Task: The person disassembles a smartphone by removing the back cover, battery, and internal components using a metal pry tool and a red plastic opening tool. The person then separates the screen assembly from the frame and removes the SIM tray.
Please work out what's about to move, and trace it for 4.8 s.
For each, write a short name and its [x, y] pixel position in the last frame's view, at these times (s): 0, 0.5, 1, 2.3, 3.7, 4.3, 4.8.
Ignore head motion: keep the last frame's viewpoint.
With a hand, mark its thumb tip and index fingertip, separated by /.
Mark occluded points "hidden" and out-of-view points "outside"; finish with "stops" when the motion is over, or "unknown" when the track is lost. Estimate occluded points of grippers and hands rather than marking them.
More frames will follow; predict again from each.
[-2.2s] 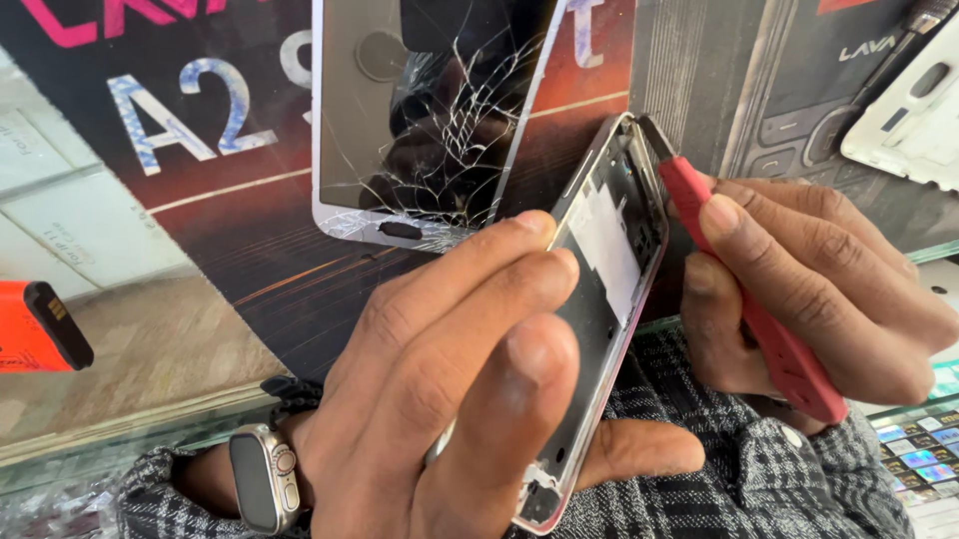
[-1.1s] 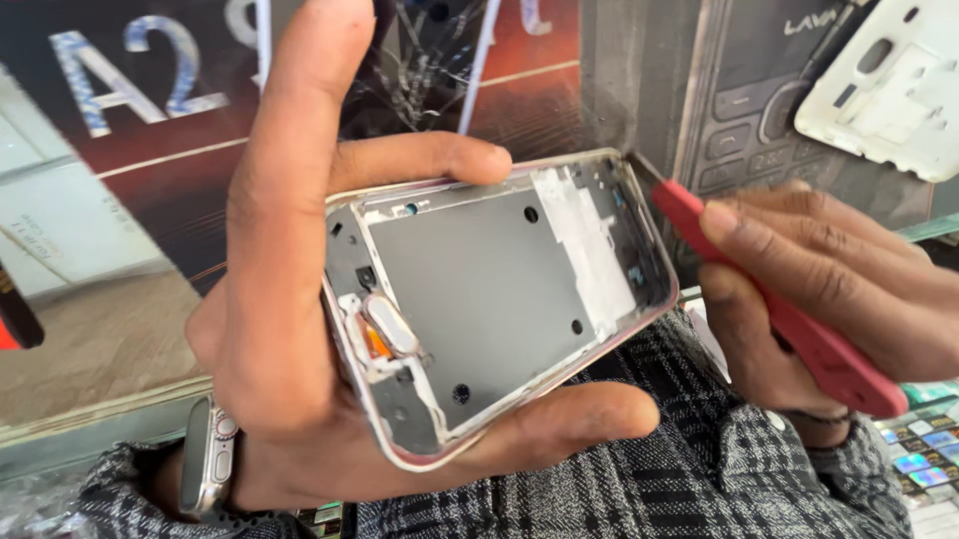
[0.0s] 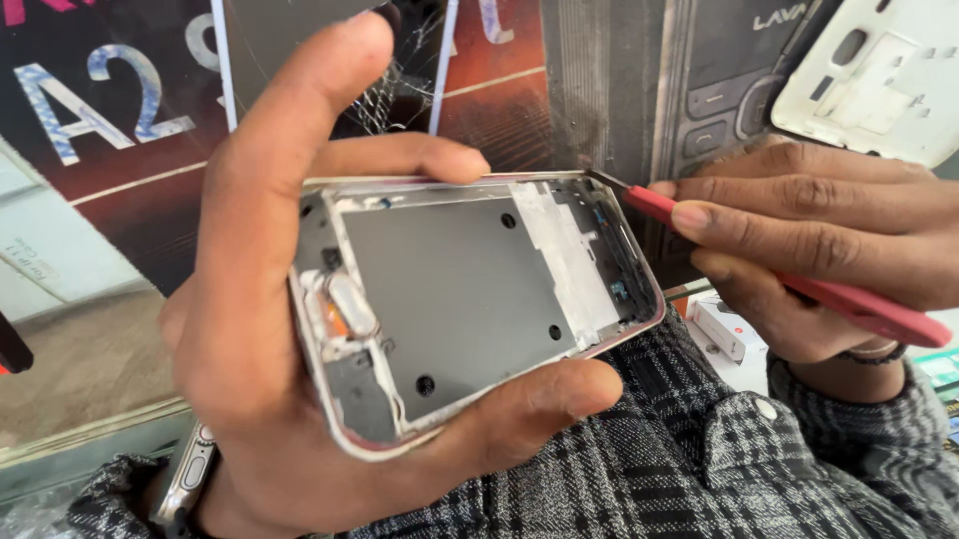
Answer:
smartphone frame without screen: [468, 299] [583, 194] [584, 202] [587, 164] [596, 113] [624, 72] [660, 79]
red-handled blade tool: [772, 262] [744, 331] [735, 323] [749, 282] [742, 231] [754, 177] [769, 211]
left hand: [600, 389]/[349, 74] [666, 415]/[512, 114] [639, 375]/[488, 101] [720, 341]/[594, 59] [675, 242]/outside [625, 136]/outside unknown
right hand: [695, 244]/[677, 208] [693, 286]/[709, 269] [694, 278]/[704, 257] [725, 267]/[745, 221] [695, 185]/[731, 126] [695, 142]/[732, 66] [702, 167]/[774, 86]

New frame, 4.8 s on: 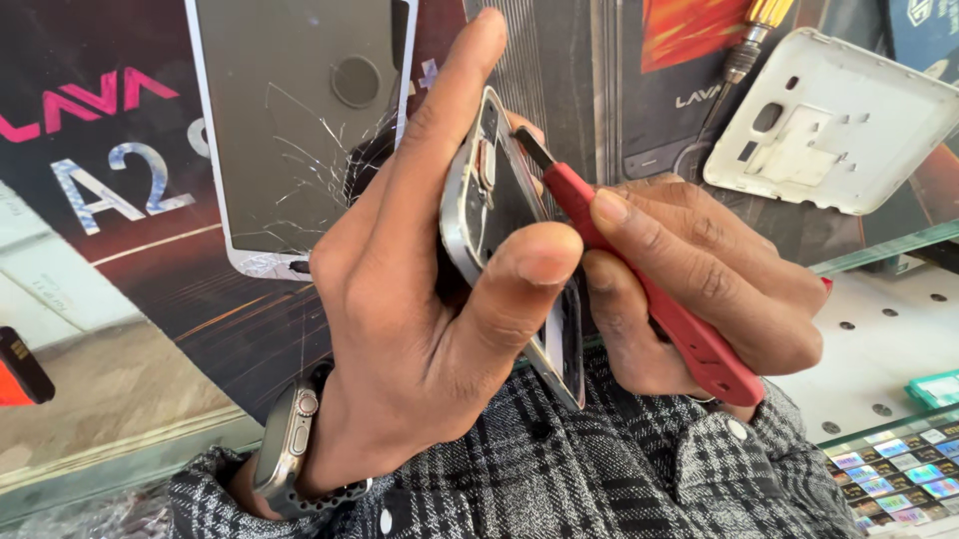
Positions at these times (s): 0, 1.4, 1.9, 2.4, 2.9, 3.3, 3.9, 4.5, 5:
smartphone frame without screen: [512, 225] outside outside outside outside outside outside outside outside
red-handled blade tool: [637, 273] [709, 521] outside outside outside outside outside outside outside
left hand: [509, 304]/[461, 94] outside/[636, 310] outside/[717, 398] outside/[745, 392] outside/[745, 408] unknown
right hand: [601, 236]/[624, 196] [679, 412]/[685, 410] [717, 443]/[698, 427] [726, 483]/[713, 505] [760, 493]/[765, 506] [781, 524]/[796, 525] outside [818, 501]/[820, 515] [850, 504]/[827, 511]

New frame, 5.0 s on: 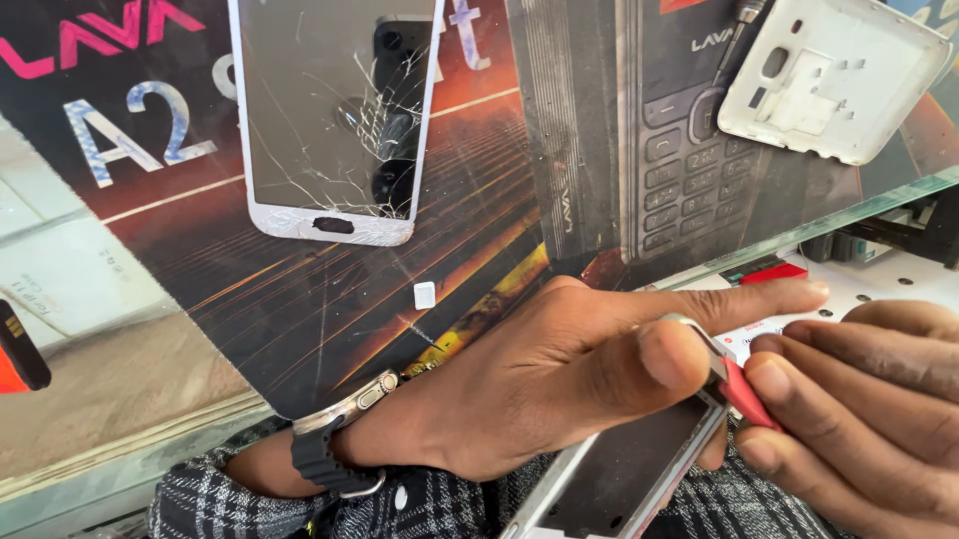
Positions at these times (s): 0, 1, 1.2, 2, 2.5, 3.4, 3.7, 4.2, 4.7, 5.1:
smartphone frame without screen: [632, 457] [640, 280] [631, 263] [590, 258] [566, 280] [538, 278] [555, 296] [640, 267] [679, 254] [727, 234]
red-handled blade tool: [757, 407] [769, 401] [721, 419] [716, 454] [860, 339] [793, 56] stops
left hand: [629, 363]/[761, 321] [556, 198]/[736, 138] [551, 191]/[728, 123] [556, 225]/[692, 114] [536, 306]/[626, 133] [526, 342]/[590, 175] [578, 349]/[639, 193] [622, 354]/[681, 214] [675, 377]/[739, 246] [721, 383]/[787, 261]
right hand: [790, 390]/[771, 394] [710, 417]/[736, 358] [689, 442]/[698, 382] [720, 452]/[698, 442] [785, 361]/[802, 317] [652, 441]/[648, 346] [680, 466]/[673, 358] [673, 447]/[650, 387] [670, 440]/[643, 368] [643, 398]/[645, 346]

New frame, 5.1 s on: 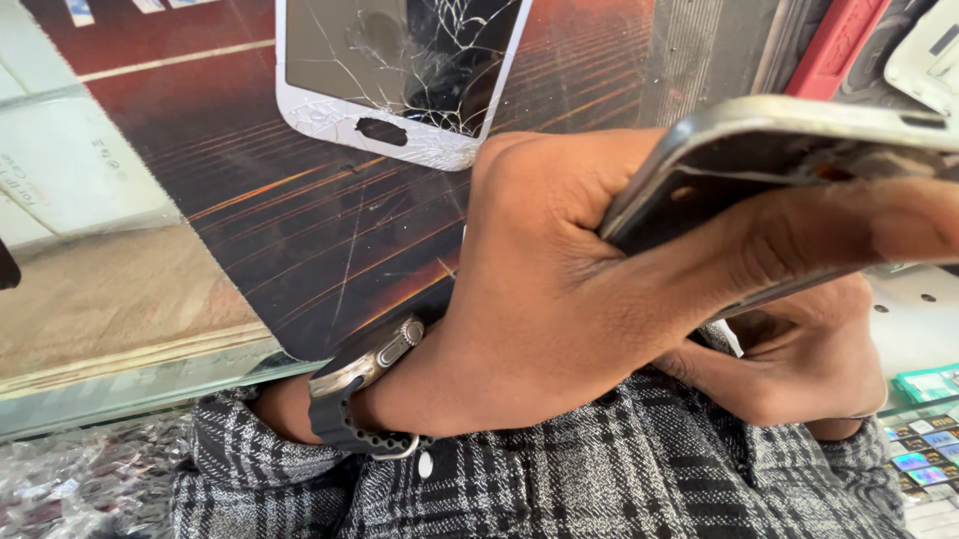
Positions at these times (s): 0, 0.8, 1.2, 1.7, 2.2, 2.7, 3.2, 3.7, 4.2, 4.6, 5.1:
smartphone frame without screen: [772, 195] [843, 215] [879, 203] [850, 161] outside outside outside outside [953, 12] [929, 37] [909, 94]
left hand: [761, 300]/[833, 212] [849, 291]/[944, 218] outside unknown
right hand: [654, 344]/[665, 297] [653, 361]/[655, 309] [692, 361]/[700, 305] [729, 424]/[706, 341] outside/[887, 406] outside/[844, 392] outside/[892, 433] [855, 435]/[836, 382] [783, 369]/[730, 300] [794, 380]/[727, 295] [821, 397]/[765, 309]

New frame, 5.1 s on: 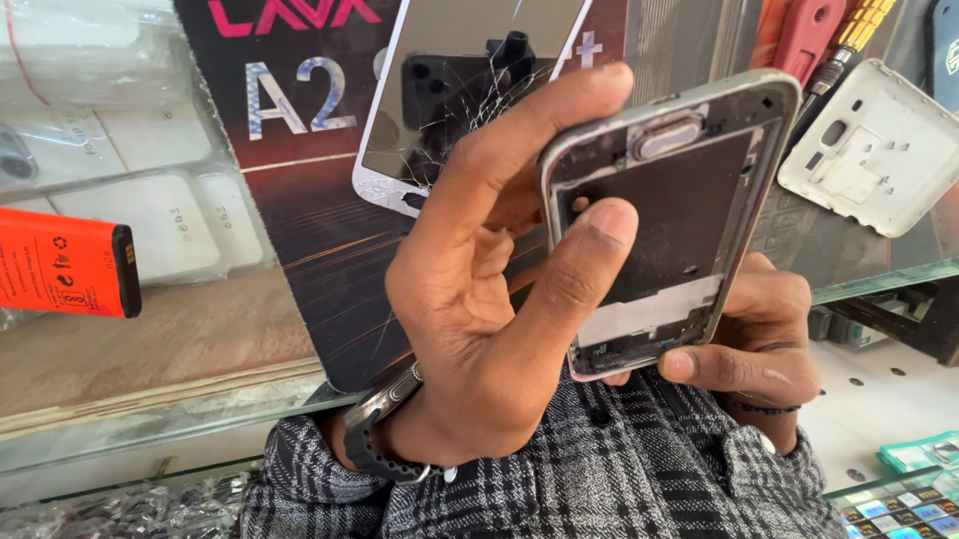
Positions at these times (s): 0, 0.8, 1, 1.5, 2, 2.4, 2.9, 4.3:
smartphone frame without screen: [662, 228] [658, 247] [650, 246] [649, 260] [657, 273] [658, 278] [667, 342] [671, 360]
white phone back cover: [877, 150] [877, 150] [877, 150] [877, 150] [877, 150] [877, 150] [877, 150] [918, 167]
left hand: [598, 239]/[573, 162] [587, 235]/[577, 181] [580, 234]/[588, 173] [611, 225]/[625, 159] [619, 228]/[627, 173] [619, 244]/[629, 186] [670, 288]/[685, 211] [690, 297]/[710, 222]
right hand: [683, 373]/[652, 326] [676, 378]/[643, 339] [684, 384]/[653, 344] [741, 419]/[705, 377] [804, 436]/[708, 383] [663, 383]/[670, 337] [738, 323]/[791, 288] [776, 80]/[822, 76]

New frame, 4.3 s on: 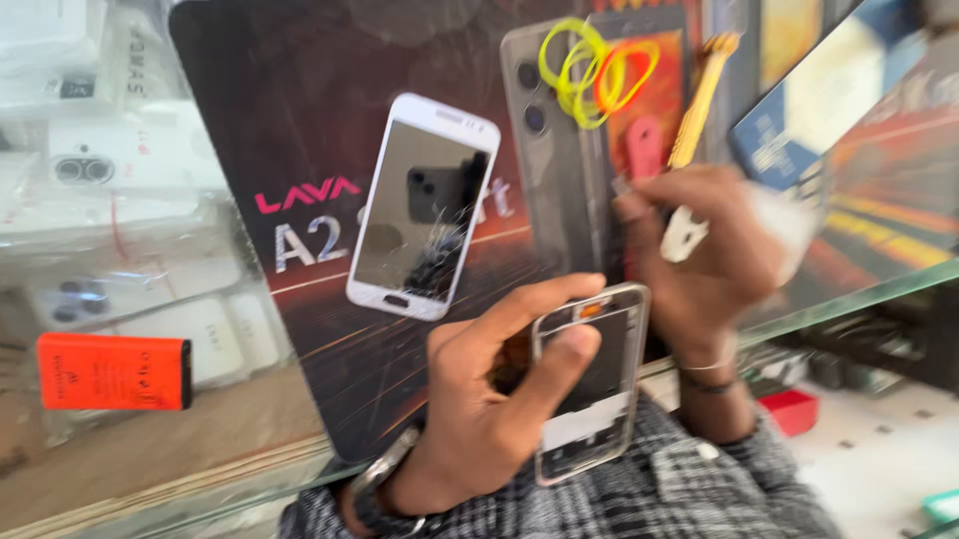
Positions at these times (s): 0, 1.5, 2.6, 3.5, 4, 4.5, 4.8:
smartphone frame without screen: [589, 382] [498, 306] outside hidden hidden hidden outside
white phone back cover: [757, 228] hidden hidden [942, 404] stops
green and white toothbrush: hidden outside [104, 496] outside outside outside outside
left hand: [590, 335]/[599, 284] [493, 388]/[409, 309] outside unknown
right hand: [632, 188]/[655, 184] [577, 220]/[584, 209] [260, 374]/[243, 346] outside [725, 512]/[783, 517] outside [745, 526]/[832, 526]

